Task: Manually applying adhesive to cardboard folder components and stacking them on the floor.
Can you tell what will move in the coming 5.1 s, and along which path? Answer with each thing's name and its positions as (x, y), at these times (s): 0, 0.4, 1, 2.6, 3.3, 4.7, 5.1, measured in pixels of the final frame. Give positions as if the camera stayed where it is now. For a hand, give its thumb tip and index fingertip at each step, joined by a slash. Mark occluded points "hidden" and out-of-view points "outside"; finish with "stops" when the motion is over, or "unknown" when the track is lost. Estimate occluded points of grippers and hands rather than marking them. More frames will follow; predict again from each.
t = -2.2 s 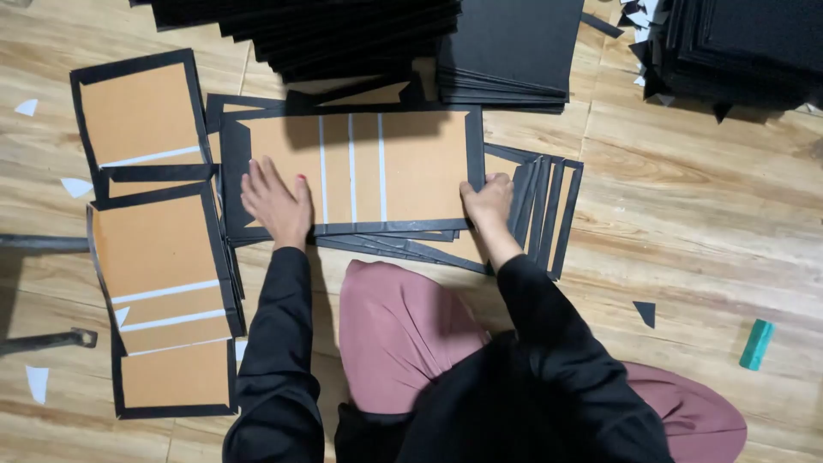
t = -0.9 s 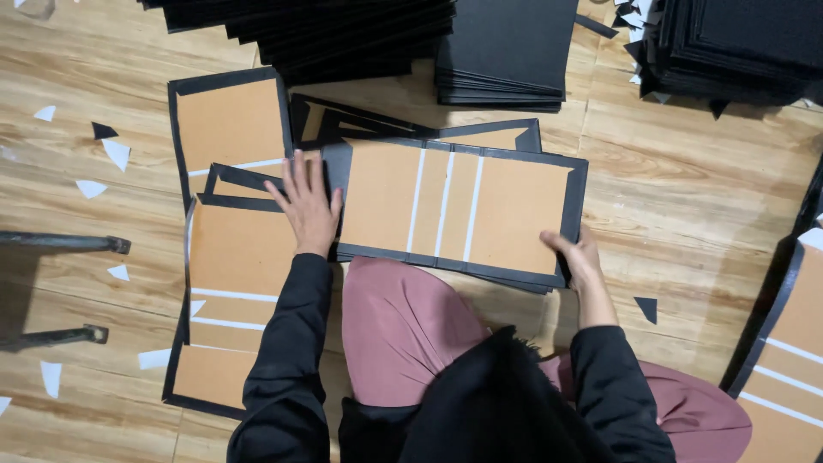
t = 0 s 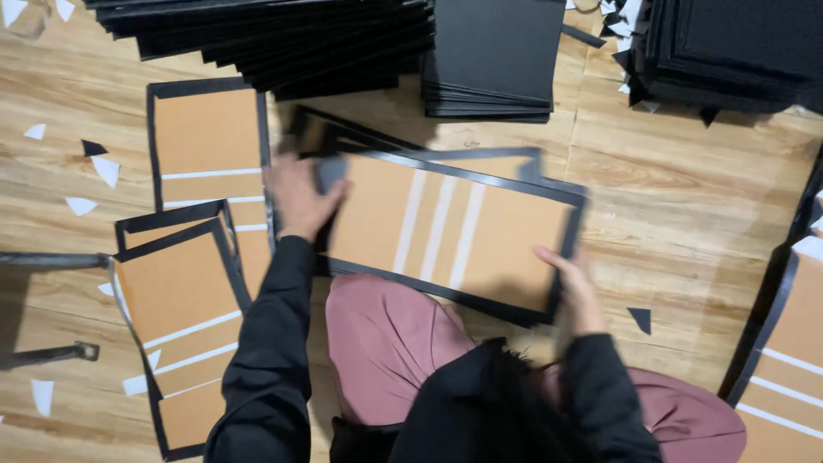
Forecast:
stack of black-edged folder covers: (440, 229) (551, 265) (596, 265) (620, 259) outside outside outside
stack of folder covers with white flaps: (784, 360) (784, 360) (784, 360) (784, 360) (784, 360) outside outside
left hand: (346, 185)/(317, 154) (520, 218)/(514, 165) (529, 257)/(534, 206) (575, 225)/(560, 171) unknown
right hand: (537, 251)/(555, 240) (653, 316)/(661, 308) (697, 336)/(717, 318) (635, 446)/(631, 412) (494, 118)/(491, 82) outside outside

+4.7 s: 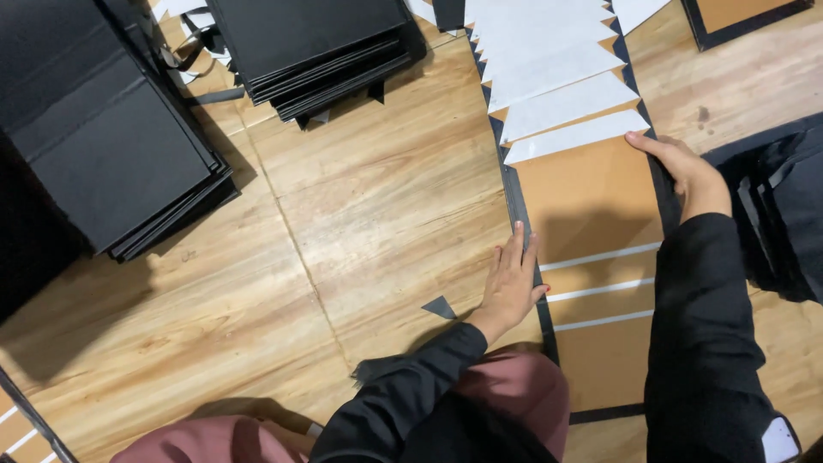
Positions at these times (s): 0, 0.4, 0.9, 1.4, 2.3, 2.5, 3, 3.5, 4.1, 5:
stack of folder covers with white flaps: (589, 199) (588, 214) (672, 194) (380, 216) (325, 270) (331, 288) (317, 299) stops
green plastic scraper: hidden hidden hidden hidden (573, 281) (573, 281) (573, 281) (563, 265) (550, 265) (383, 257)
left hand: (546, 288)/(532, 235) (534, 296)/(524, 245) (622, 385)/(629, 361) outside/(399, 455) (269, 378)/(272, 366) (256, 379)/(260, 372) (334, 355)/(331, 328) (379, 295)/(387, 295) (373, 281)/(389, 280) (328, 329)/(353, 310)
right hand: (633, 137)/(637, 147) (634, 161)/(637, 145) (710, 148)/(759, 130) unknown

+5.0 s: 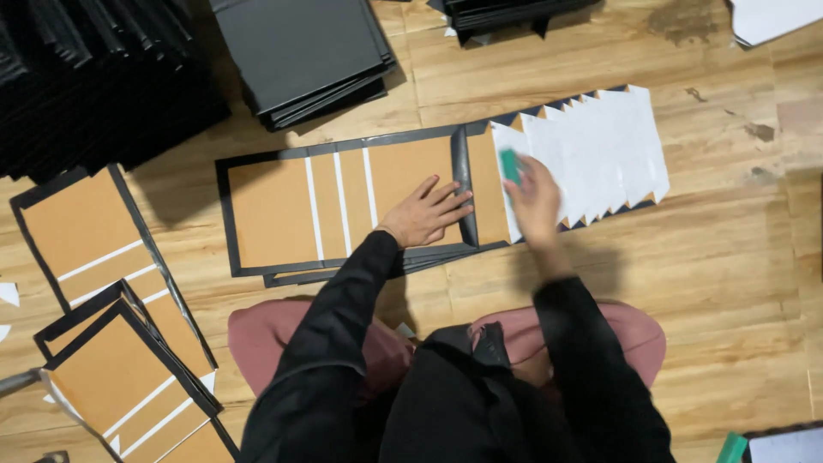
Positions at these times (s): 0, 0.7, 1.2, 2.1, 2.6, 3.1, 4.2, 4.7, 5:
green plastic scraper: (511, 167) (468, 231) (457, 237) (515, 258) (514, 258) (548, 250) (476, 235) (529, 228) (553, 249)
tan and black folder cover: (347, 203) (347, 213) (345, 210) (280, 214) stops
tan and black folder cover: hidden hidden hidden (420, 176) (419, 166) (452, 165) (432, 175) (430, 179) (409, 178)
left hand: (442, 224)/(473, 208) (441, 215)/(446, 205) (438, 213)/(466, 189) (462, 202)/(483, 199) (486, 187)/(480, 195) (482, 200)/(494, 188) (446, 222)/(461, 200) (482, 223)/(497, 202) (472, 214)/(469, 199)
right hand: (505, 187)/(522, 162) (468, 239)/(470, 223) (466, 244)/(464, 226) (507, 250)/(513, 248) (509, 249)/(511, 245) (549, 239)/(556, 238) (484, 239)/(479, 223) (527, 245)/(537, 233) (565, 237)/(561, 242)

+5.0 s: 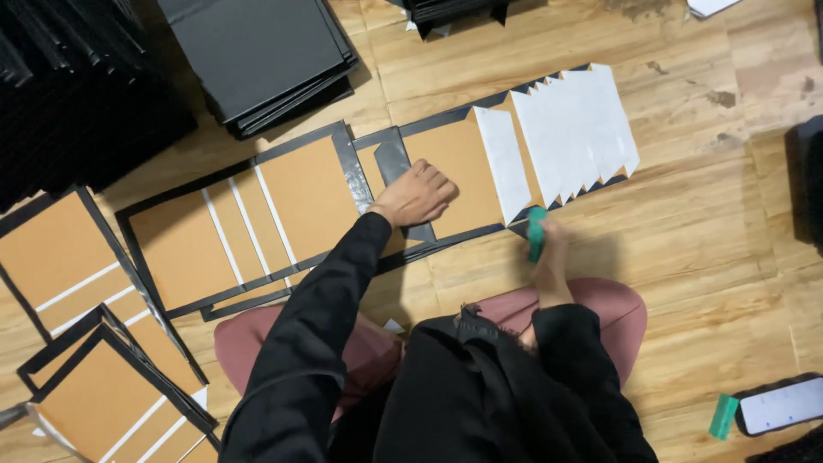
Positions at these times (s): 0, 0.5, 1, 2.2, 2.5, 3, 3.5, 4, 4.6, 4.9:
green plastic scraper: (535, 233) (533, 232) (530, 233) (467, 231) (467, 153) (490, 258) (540, 247) (551, 235) (551, 224) (540, 220)
tan and black folder cover: (457, 167) (452, 157) (457, 152) (416, 163) (410, 161) (419, 174) (399, 195) (406, 170) stops
tan and black folder cover: hidden hidden hidden hidden hidden hidden hidden (472, 169) (461, 157) (460, 158)
left hand: (451, 205)/(446, 190) (506, 192)/(548, 185) (520, 185)/(531, 185) (459, 218)/(463, 180) (458, 221)/(460, 176) (455, 205)/(483, 186) (448, 202)/(456, 198) (484, 129)/(488, 92) (515, 162)/(563, 131) (528, 184)/(535, 176)
right hand: (546, 220)/(542, 226) (504, 233)/(513, 231) (506, 229)/(516, 231) (477, 236)/(475, 230) (476, 167)/(479, 161) (501, 261)/(498, 250) (532, 229)/(532, 231) (531, 221)/(535, 218) (526, 219)/(545, 215) (522, 218)/(535, 220)

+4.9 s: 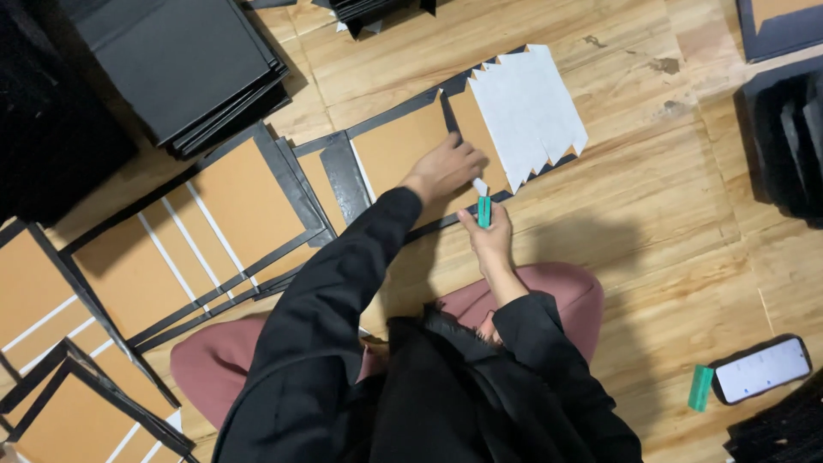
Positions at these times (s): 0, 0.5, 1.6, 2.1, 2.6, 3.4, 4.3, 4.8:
green plastic scraper: (484, 211) (458, 187) (515, 230) (484, 231) (504, 224) (429, 121) (508, 230) (514, 219)
tan and black folder cover: (399, 157) (382, 165) (368, 182) (344, 187) stops
left hand: (470, 175)/(476, 167) (425, 209)/(439, 177) (434, 205)/(443, 178) (442, 181)/(477, 157) (440, 195)/(473, 169) (430, 193)/(443, 177) (435, 185)/(443, 175) (430, 193)/(434, 176)
right hand: (465, 211)/(479, 211) (457, 193)/(459, 173) (520, 215)/(520, 214) (465, 216)/(478, 216) (497, 203)/(507, 203) (428, 137)/(429, 116) (512, 214)/(512, 213) (501, 197)/(515, 200)

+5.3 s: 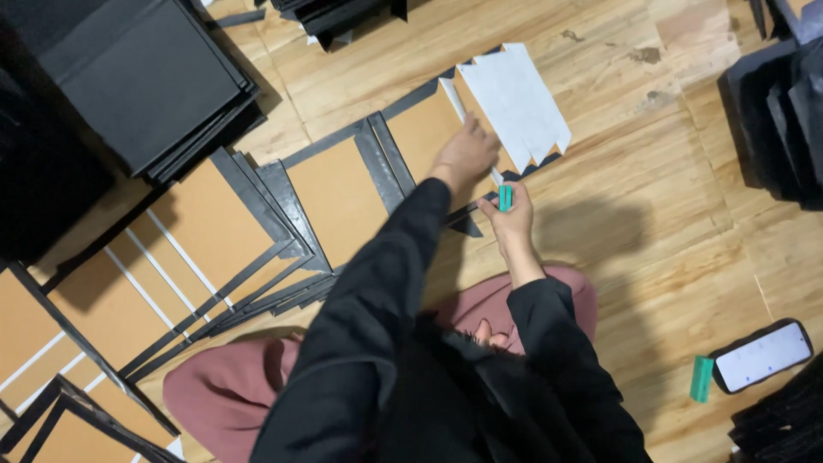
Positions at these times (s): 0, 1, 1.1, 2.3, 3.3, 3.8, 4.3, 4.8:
green plastic scraper: (505, 198) (448, 145) (465, 192) (515, 174) (420, 104) (477, 216) (565, 146) (541, 145)
left hand: (480, 158)/(488, 154) (437, 187)/(439, 169) (440, 186)/(449, 162) (481, 157)/(508, 137) (456, 192)/(450, 173) (457, 202)/(471, 169) (455, 205)/(450, 182) (505, 137)/(539, 112)
right hand: (481, 203)/(501, 188) (452, 146)/(451, 138) (472, 195)/(465, 187) (497, 185)/(509, 176) (427, 114)/(424, 101) (478, 220)/(473, 207) (545, 141)/(570, 139) (523, 156)/(538, 145)

